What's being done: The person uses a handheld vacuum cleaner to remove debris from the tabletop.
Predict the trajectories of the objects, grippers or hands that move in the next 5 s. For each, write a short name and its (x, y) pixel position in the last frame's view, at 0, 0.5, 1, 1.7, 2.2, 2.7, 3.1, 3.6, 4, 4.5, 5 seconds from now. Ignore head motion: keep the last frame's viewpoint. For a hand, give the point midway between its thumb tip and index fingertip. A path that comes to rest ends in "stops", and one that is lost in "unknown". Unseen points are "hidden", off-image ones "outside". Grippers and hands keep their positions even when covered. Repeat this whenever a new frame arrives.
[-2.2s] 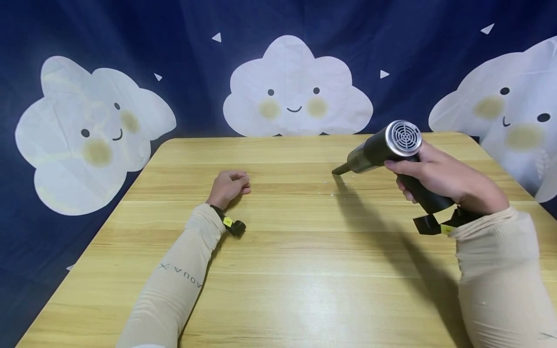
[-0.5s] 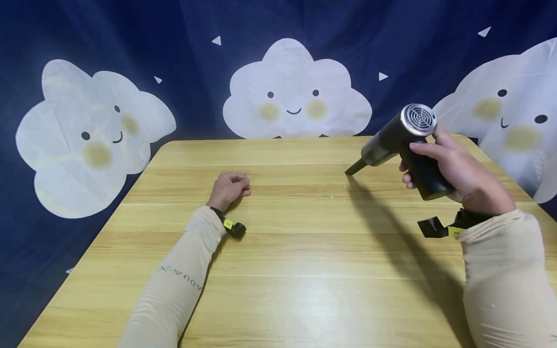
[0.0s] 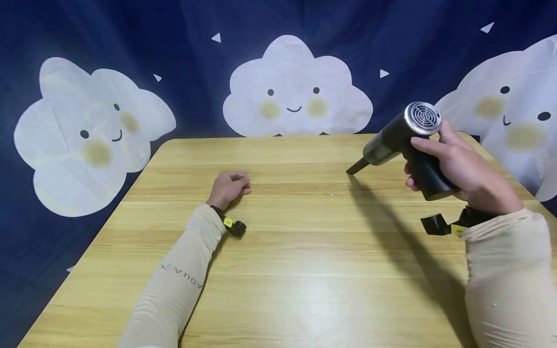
black handheld vacuum cleaner: (406, 134) (406, 140) (401, 143) (392, 144) (386, 144) (385, 145) (387, 148) (388, 152) (386, 155) (381, 154) (376, 155)
right hand: (413, 130) (414, 137) (409, 141) (398, 144) (392, 142) (390, 143) (395, 147) (395, 156) (393, 158) (389, 158) (384, 156)

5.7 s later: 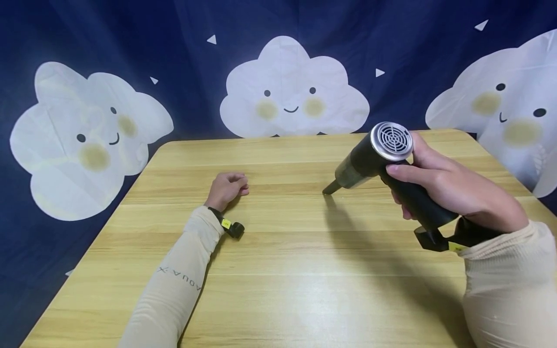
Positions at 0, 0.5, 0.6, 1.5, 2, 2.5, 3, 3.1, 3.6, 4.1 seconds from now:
black handheld vacuum cleaner: (377, 155) (383, 155) (384, 155) (389, 150) (392, 130) (417, 111) (410, 113) (409, 113) (398, 116) (357, 142)
right hand: (386, 157) (391, 158) (392, 158) (397, 152) (396, 135) (388, 136) (382, 142) (381, 143) (375, 145) (367, 160)

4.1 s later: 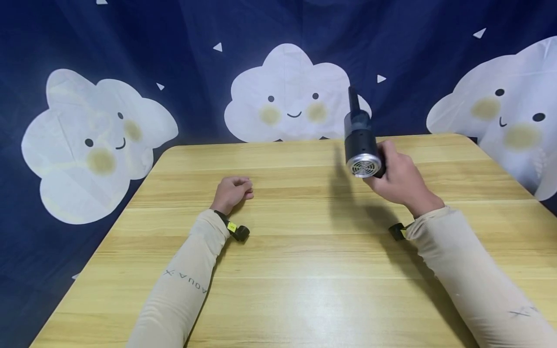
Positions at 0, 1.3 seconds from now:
black handheld vacuum cleaner: (361, 145) (340, 187)
right hand: (370, 163) (352, 201)

